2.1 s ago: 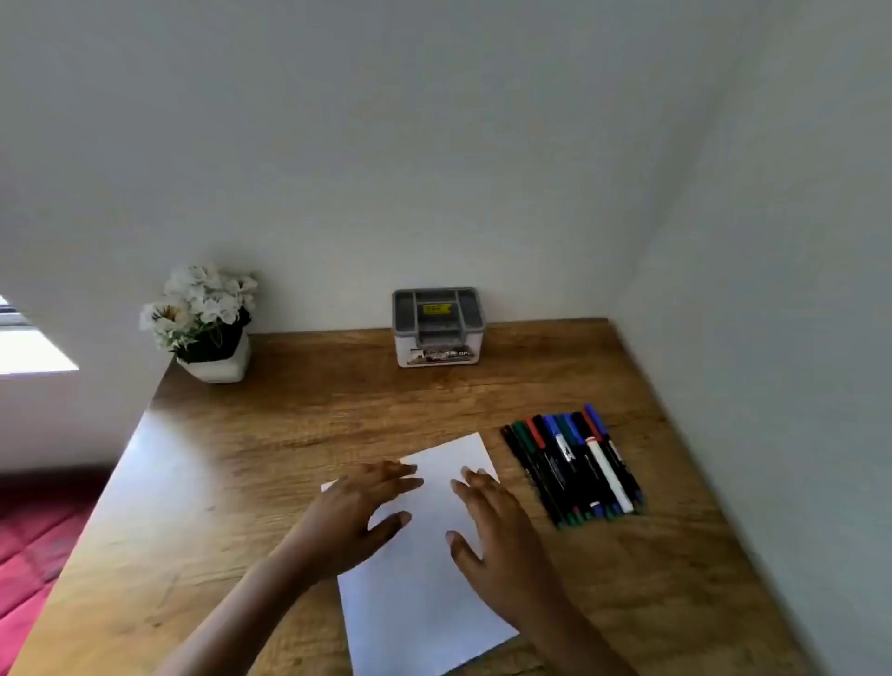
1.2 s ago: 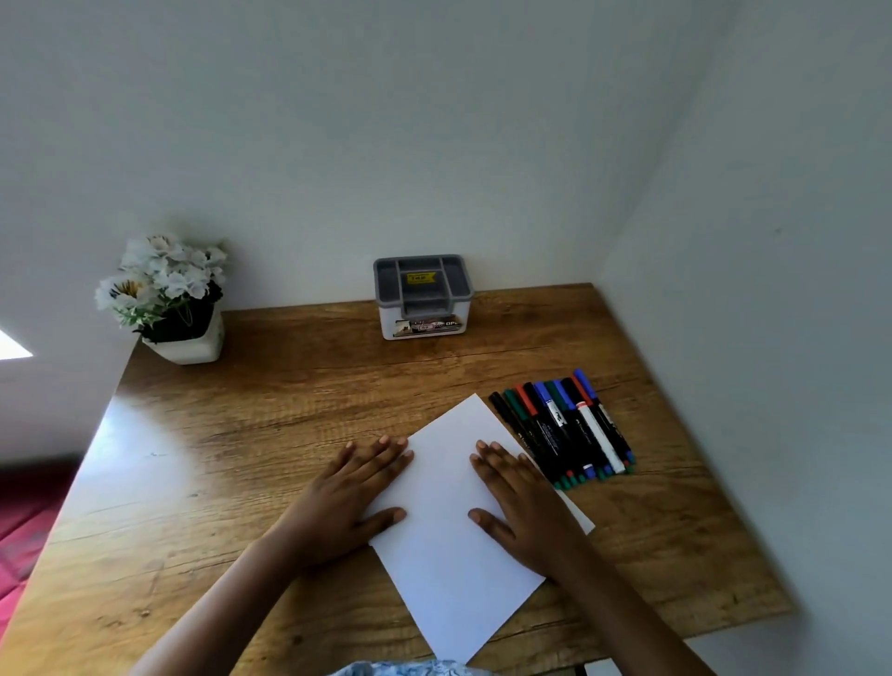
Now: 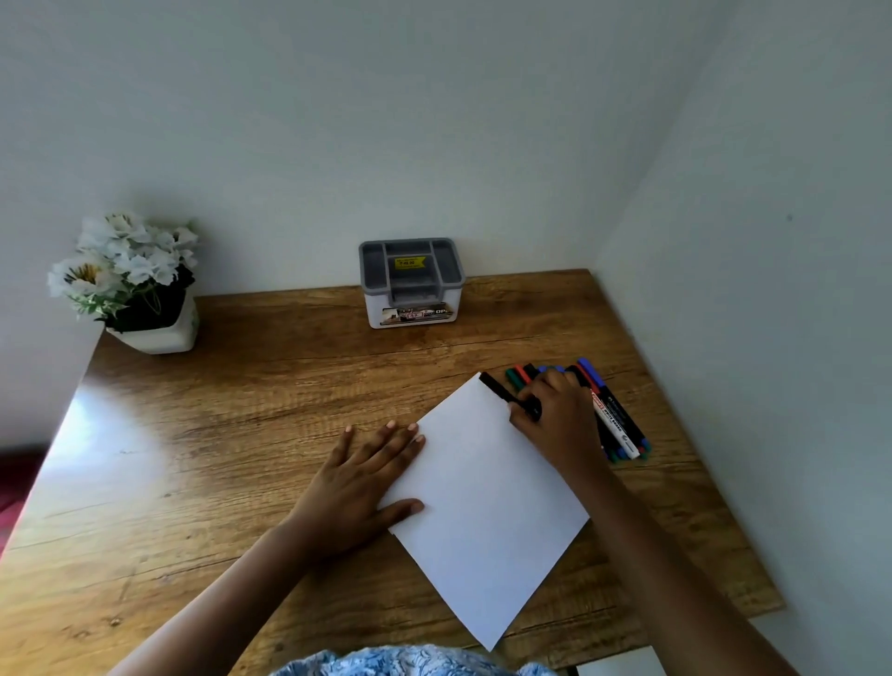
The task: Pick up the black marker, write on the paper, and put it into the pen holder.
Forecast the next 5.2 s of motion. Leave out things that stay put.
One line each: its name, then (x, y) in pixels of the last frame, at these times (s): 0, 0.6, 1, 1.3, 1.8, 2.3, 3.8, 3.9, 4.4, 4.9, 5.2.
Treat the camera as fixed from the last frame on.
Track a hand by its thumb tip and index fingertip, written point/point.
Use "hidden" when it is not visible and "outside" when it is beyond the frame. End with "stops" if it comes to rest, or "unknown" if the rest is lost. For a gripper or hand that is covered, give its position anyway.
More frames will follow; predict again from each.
black marker: (520, 404) (454, 406) (414, 403) (416, 402) (464, 448) (459, 444) (409, 455) stops
black marker cap: (492, 383) (435, 390) (393, 389) (389, 387) (330, 389) hidden hidden hidden hidden hidden hidden
left hand: (419, 499)/(419, 430) (422, 370)/(440, 362) (377, 372)/(389, 356) (376, 371)/(384, 354) (319, 367)/(334, 351) (351, 502)/(370, 480) (344, 499)/(362, 479) (345, 500)/(361, 478) (344, 510)/(362, 479) stops
right hand: (514, 406)/(525, 403) (439, 409)/(442, 390) (402, 399)/(404, 389) (399, 397)/(401, 393) (449, 421)/(444, 397) (417, 438)/(412, 455) (368, 465)/(371, 460) (367, 467)/(370, 463) (369, 465)/(373, 460) stops

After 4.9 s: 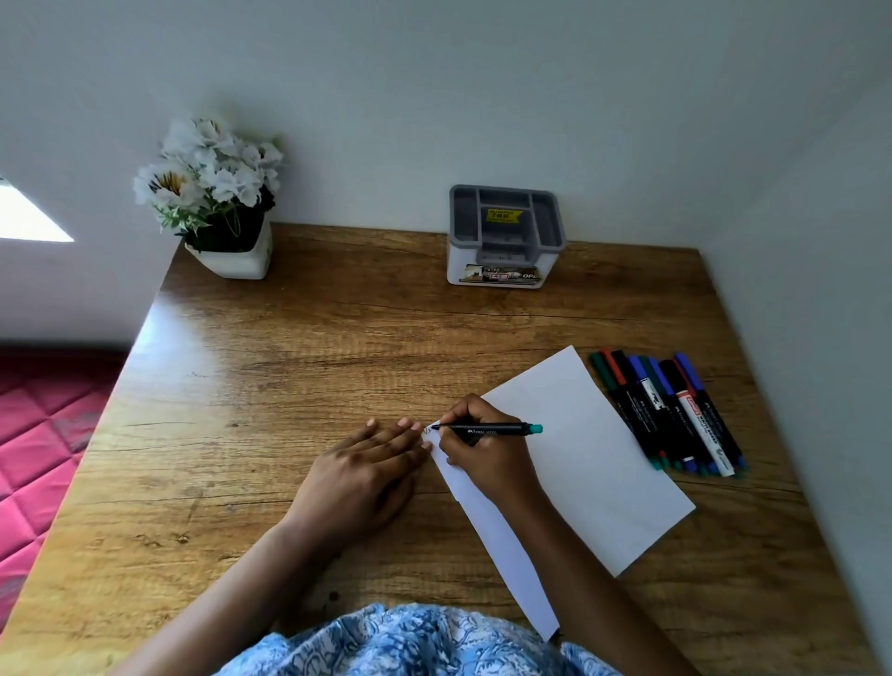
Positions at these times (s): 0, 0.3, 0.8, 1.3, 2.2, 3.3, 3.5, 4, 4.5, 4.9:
black marker: (488, 428) (491, 428) (490, 429) (492, 428) (492, 430) (534, 421) (519, 436) (481, 460) (472, 455) (480, 447)
black marker cap: hidden hidden hidden hidden hidden (357, 431) (385, 414) (394, 406) (400, 402) (423, 404)
left hand: (411, 473)/(427, 444) (413, 472)/(427, 444) (413, 472)/(427, 444) (413, 473)/(427, 444) (413, 470)/(427, 444) (352, 392)/(366, 372) (370, 385)/(378, 359) (381, 377)/(391, 352) (389, 378)/(409, 352) (406, 378)/(420, 350)
right hand: (436, 429)/(443, 425) (438, 429)/(445, 425) (438, 428)/(445, 425) (440, 429)/(448, 425) (439, 430)/(439, 427) (468, 409)/(474, 402) (474, 418)/(454, 406) (435, 454)/(446, 440) (430, 452)/(456, 446) (431, 431)/(460, 441)

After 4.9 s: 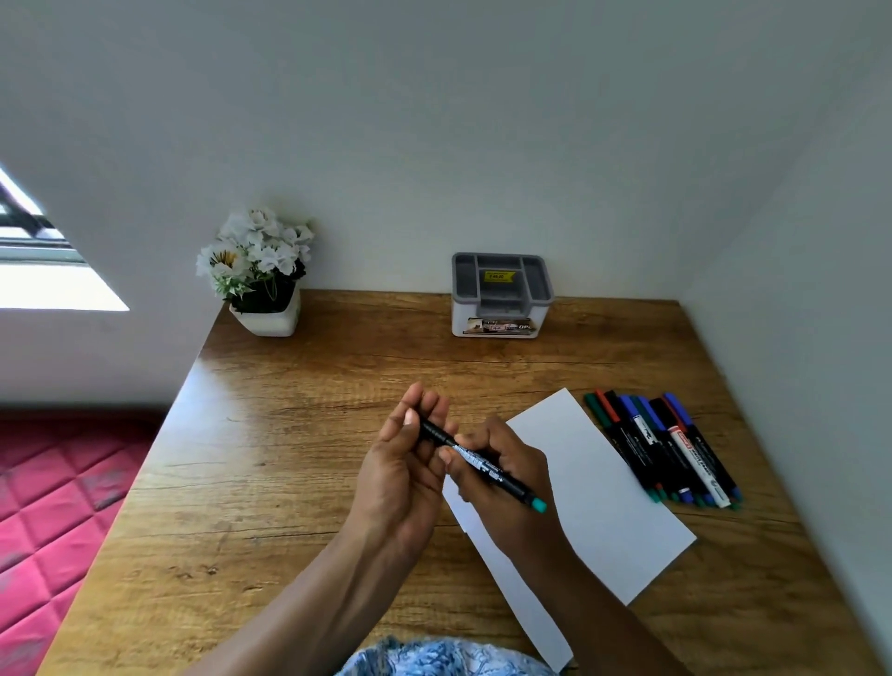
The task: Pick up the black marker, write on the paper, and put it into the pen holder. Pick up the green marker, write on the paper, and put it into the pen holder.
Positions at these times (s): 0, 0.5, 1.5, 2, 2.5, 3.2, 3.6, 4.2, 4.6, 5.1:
black marker: (481, 464) (477, 441) (460, 259) stops
green marker: (622, 447) (622, 447) (622, 447) (622, 447) (604, 425) (471, 431) (458, 406) (497, 442) (528, 439) (518, 462)
black marker cap: (431, 429) (446, 398) (456, 236) stops
green marker cap: (595, 406) (595, 406) (595, 406) (595, 406) (589, 408) (443, 408) (436, 388) (399, 418) hidden hidden
left hand: (416, 410)/(428, 385) (435, 380)/(451, 362) (492, 314)/(459, 274) (440, 433)/(435, 393) (440, 462)/(441, 425) (439, 386)/(461, 380) (430, 359)/(449, 362) (397, 390)/(412, 384) (436, 514)/(460, 496) (433, 529)/(452, 507)
right hand: (439, 451)/(463, 458) (478, 415)/(460, 426) (466, 257)/(471, 253) (597, 419)/(599, 417) (610, 436)/(622, 430) (456, 434)/(459, 421) (446, 400)/(445, 385) (491, 414)/(474, 398) (493, 433)/(489, 439) (467, 465)/(471, 461)

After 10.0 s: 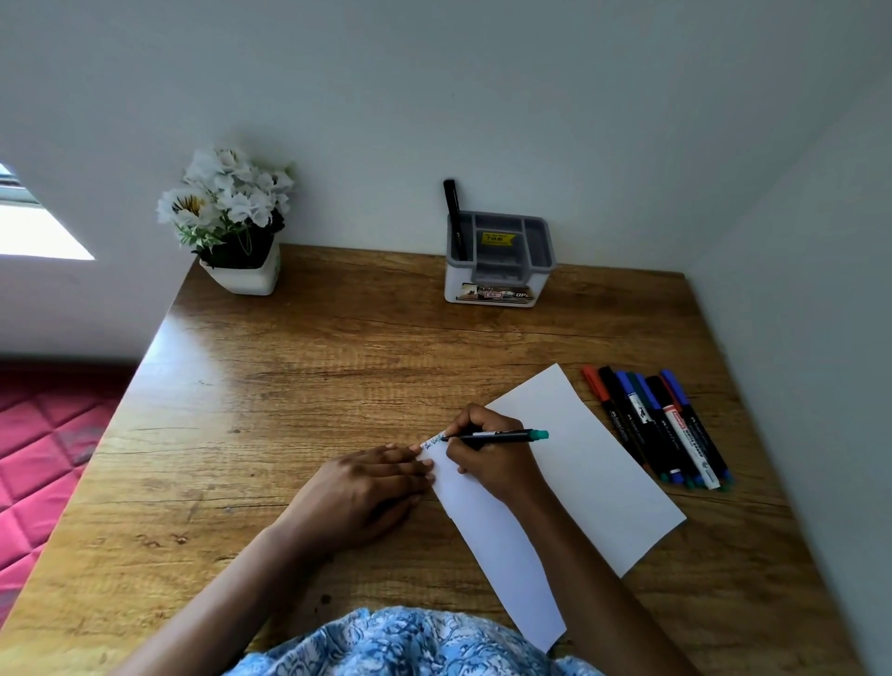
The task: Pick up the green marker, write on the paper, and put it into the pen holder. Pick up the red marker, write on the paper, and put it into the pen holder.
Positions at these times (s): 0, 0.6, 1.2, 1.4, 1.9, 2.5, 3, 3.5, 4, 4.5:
green marker: (498, 436) (517, 414) (539, 429) (539, 434) (502, 407) (486, 358) (496, 210) (453, 216) (459, 227) (459, 227)
green marker cap: hidden hidden (409, 383) (411, 375) (431, 377) (430, 334) (506, 157) (445, 199) (452, 207) (452, 207)
left hand: (413, 498)/(433, 477) (418, 488)/(432, 465) (372, 348)/(407, 348) (377, 342)/(411, 343) (403, 342)/(438, 334) (404, 305)/(439, 294) (476, 284)/(453, 235) (475, 284)/(449, 239) (452, 388)/(445, 339) (460, 449)/(461, 397)
right hand: (447, 440)/(447, 437) (461, 416)/(462, 411) (484, 410)/(478, 400) (481, 415)/(486, 406) (451, 396)/(473, 394) (503, 348)/(482, 344) (490, 214)/(493, 209) (452, 230)/(460, 217) (542, 358)/(546, 352) (608, 412)/(622, 405)

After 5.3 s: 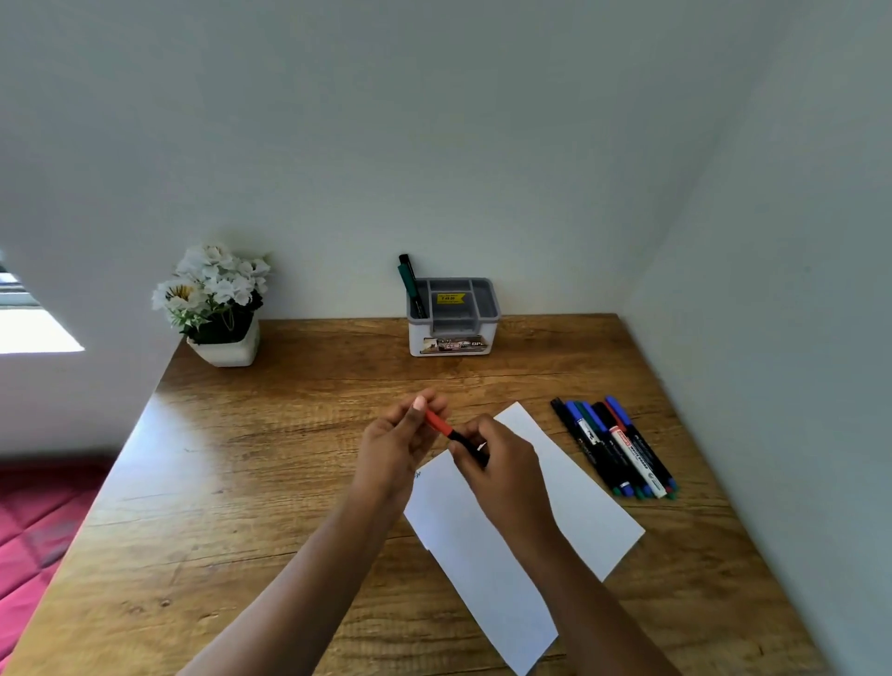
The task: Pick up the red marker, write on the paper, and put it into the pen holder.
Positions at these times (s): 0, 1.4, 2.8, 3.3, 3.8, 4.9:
red marker: (459, 438) (481, 449) (472, 461) (471, 461) (470, 458) (478, 458)
red marker cap: (436, 421) (376, 405) hidden hidden hidden hidden
left hand: (422, 403)/(437, 394) (369, 381)/(382, 383) (418, 519)/(430, 499) stops
right hand: (448, 442)/(455, 436) (470, 430)/(464, 406) (426, 470)/(432, 466) (426, 471)/(434, 468) (429, 468)/(432, 464) (435, 463)/(433, 458)

